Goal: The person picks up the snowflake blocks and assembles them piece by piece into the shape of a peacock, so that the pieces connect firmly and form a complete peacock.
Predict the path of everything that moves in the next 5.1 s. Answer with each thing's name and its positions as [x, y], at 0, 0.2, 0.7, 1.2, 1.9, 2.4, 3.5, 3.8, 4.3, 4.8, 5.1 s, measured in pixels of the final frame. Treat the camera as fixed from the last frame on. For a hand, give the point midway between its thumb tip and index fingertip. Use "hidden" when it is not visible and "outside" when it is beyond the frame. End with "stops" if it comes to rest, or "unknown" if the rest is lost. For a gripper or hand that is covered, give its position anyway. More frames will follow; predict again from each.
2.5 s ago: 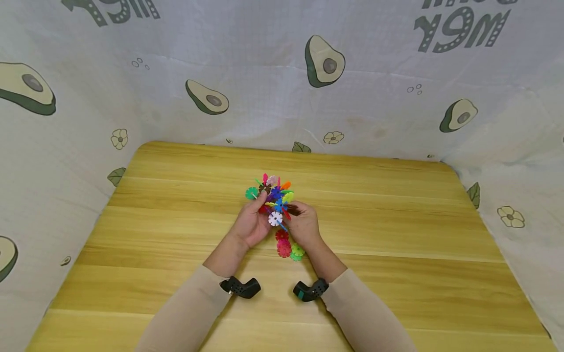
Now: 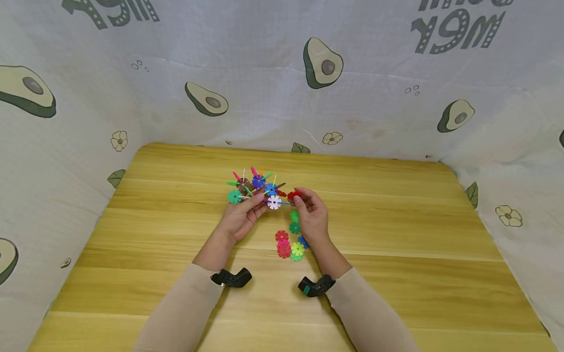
multicolored snowflake block fan assembly: [258, 191] [258, 191] [257, 191] [257, 191] [255, 190] [261, 194] [266, 206] [275, 223] [278, 241] stops
red snowflake disc: [293, 197] [288, 198] [282, 202] [280, 204] [278, 202] hidden hidden hidden hidden hidden hidden
dark green snowflake disc: [294, 228] [294, 228] [294, 228] [294, 228] [294, 228] [294, 222] [301, 205] [305, 195] [292, 203] [289, 208] [288, 208]
purple, white and blue snowflake branch: [274, 202] [274, 204] [271, 205] [270, 208] [268, 205] [268, 215] [260, 227] [257, 239] [255, 250] stops
left hand: [272, 192] [272, 193] [271, 194] [270, 193] [267, 184] [272, 193] [275, 191] [286, 208] [299, 223] stops
right hand: [305, 193] [301, 196] [294, 204] [292, 207] [300, 220] [301, 223] [308, 205] [314, 196] [302, 202] [301, 206] [299, 209]

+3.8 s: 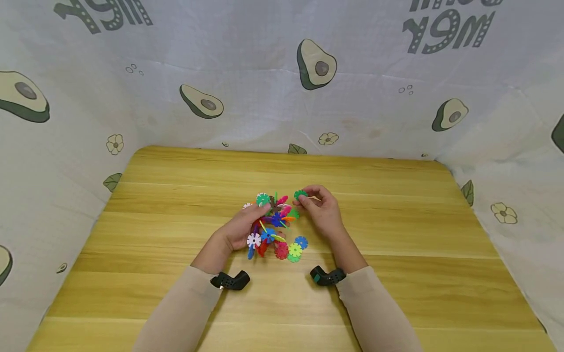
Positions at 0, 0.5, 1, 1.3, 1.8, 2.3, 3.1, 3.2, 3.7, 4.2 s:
multicolored snowflake block fan assembly: [271, 224] [275, 242] [274, 242] [274, 242] [275, 236] stops
dark green snowflake disc: [300, 196] [287, 204] [284, 208] [284, 209] [279, 202] [281, 204] [281, 204] [281, 204] [281, 206] hidden
green snowflake disc: [294, 214] hidden hidden hidden hidden [293, 213] [288, 208] [288, 208] [287, 211] [286, 206]
purple, white and blue snowflake branch: [254, 241] [252, 251] [252, 252] [252, 254] [255, 248] stops
left hand: [282, 208] [295, 223] [297, 226] [297, 225] [292, 219] stops
right hand: [310, 196] [298, 202] [297, 207] [295, 209] [305, 204] [305, 214] [302, 208] [302, 208] [300, 210] [302, 200]

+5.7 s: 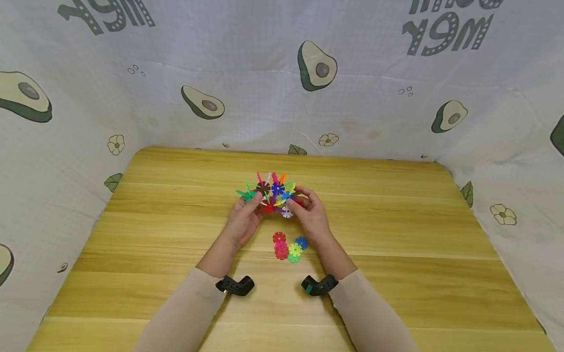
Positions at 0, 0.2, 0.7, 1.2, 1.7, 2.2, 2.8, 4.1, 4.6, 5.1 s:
multicolored snowflake block fan assembly: [271, 196] [282, 194] [313, 199] [319, 198] stops
white snowflake disc: hidden hidden hidden [249, 208] [252, 211] [265, 213] [270, 219] [267, 207] stops
red snowflake disc: [279, 238] [279, 238] [279, 238] [279, 238] [280, 238] [281, 219] [279, 217] [268, 197] stops
pink snowflake disc: [281, 247] [281, 247] [281, 247] [281, 247] [280, 248] [273, 219] hidden [275, 212] stops
red snowflake disc: [281, 254] [281, 254] [281, 254] [281, 254] [281, 255] [274, 224] hidden [266, 224] stops
purple, white and blue snowflake branch: [287, 211] [299, 208] [334, 209] [338, 209] stops
left hand: [272, 191] [276, 195] [281, 199] [267, 206] [265, 210] [274, 212] [277, 218] [271, 209] stops
right hand: [301, 195] [311, 192] [345, 192] [341, 193] [288, 244] [288, 223] [286, 221] [287, 213] stops

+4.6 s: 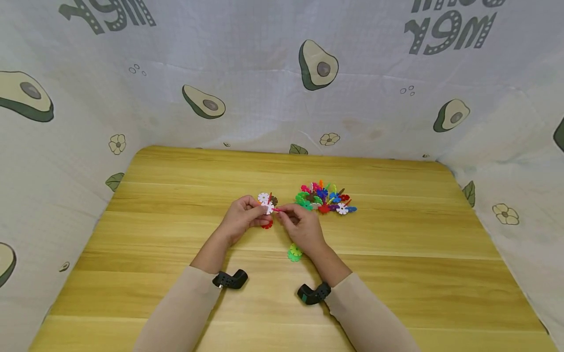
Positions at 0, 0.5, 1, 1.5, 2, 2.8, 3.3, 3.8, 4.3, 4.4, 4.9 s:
white snowflake disc: [269, 208] [270, 208] [261, 200] [267, 201] [271, 203] [264, 199] stops
red snowflake disc: [271, 198] [270, 197] [254, 193] [255, 200] [259, 203] [251, 199] stops
pink snowflake disc: [279, 209] [279, 208] [269, 194] [266, 191] [269, 193] [261, 188] [262, 188] [261, 187] [262, 190] [261, 190] [259, 194]
red snowflake disc: [268, 224] [268, 224] [266, 224] [275, 212] [278, 211] [271, 205] stops
light green snowflake disc: [294, 258] [294, 258] [294, 258] [294, 258] [294, 258] [294, 258] [294, 258] [294, 258] [276, 230] [275, 228] [284, 209]
left hand: [273, 210] [274, 210] [267, 194] [271, 203] [276, 207] [270, 201] [270, 201] [269, 201] [269, 200] [270, 198] [274, 202]
right hand: [287, 214] [288, 210] [274, 226] [286, 214] [287, 216] [292, 236] [292, 246] [293, 225] [285, 231] [286, 232] [292, 213]

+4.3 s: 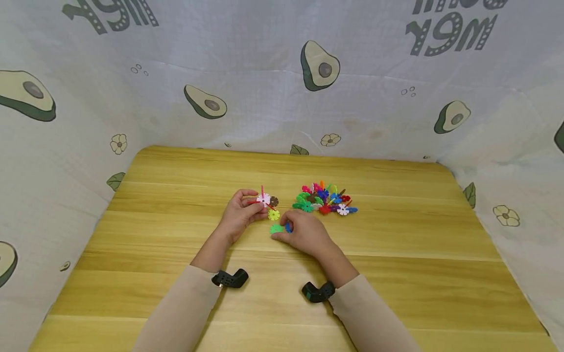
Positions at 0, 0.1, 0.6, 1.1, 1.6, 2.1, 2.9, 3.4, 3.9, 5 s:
multicolored snowflake block fan assembly: [323, 198] [323, 198] [323, 198] [323, 198] [323, 198] [323, 198] [323, 198] [318, 198] [317, 198] [298, 200]
red snowflake disc: [252, 202] [252, 202] [252, 203] [255, 206] [258, 209] [261, 212] hidden hidden hidden hidden
pink snowflake disc: [263, 191] [262, 191] [260, 195] [264, 206] [267, 207] [266, 208] [267, 217] stops
light green snowflake disc: [277, 230] [276, 229] [285, 209] [288, 205] [287, 206] [286, 207] [285, 205] [277, 202] stops
left hand: [270, 200] [271, 198] [275, 202] [283, 203] [287, 202] [288, 204] [279, 197] [272, 197] [272, 197] [276, 194]
right hand: [286, 232] [287, 233] [293, 214] [295, 210] [293, 209] [291, 211] [297, 207] [338, 197] [337, 196] [318, 194]

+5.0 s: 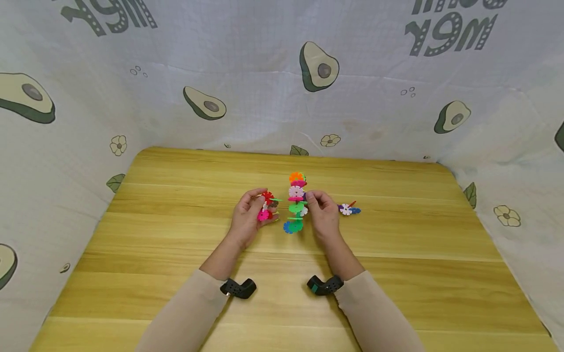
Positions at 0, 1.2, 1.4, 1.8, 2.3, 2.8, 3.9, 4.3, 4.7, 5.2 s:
multicolored snowflake block fan assembly: [298, 200] [297, 206] [295, 208] [292, 208] [283, 205] [280, 203] [277, 204] stops
pink snowflake disc: [264, 216] [273, 221] [274, 222] [274, 222] hidden hidden hidden hidden hidden hidden
purple, white and blue snowflake branch: [346, 209] [346, 209] [346, 209] [346, 209] [346, 209] [346, 209] [322, 203] [307, 206] stops
left hand: [275, 194] [281, 200] [284, 202] [284, 202] [280, 192] [286, 200] stops
right hand: [317, 195] [311, 199] [309, 198] [307, 200] [302, 199] [305, 198] [323, 205] [309, 211] [307, 214] [304, 211]

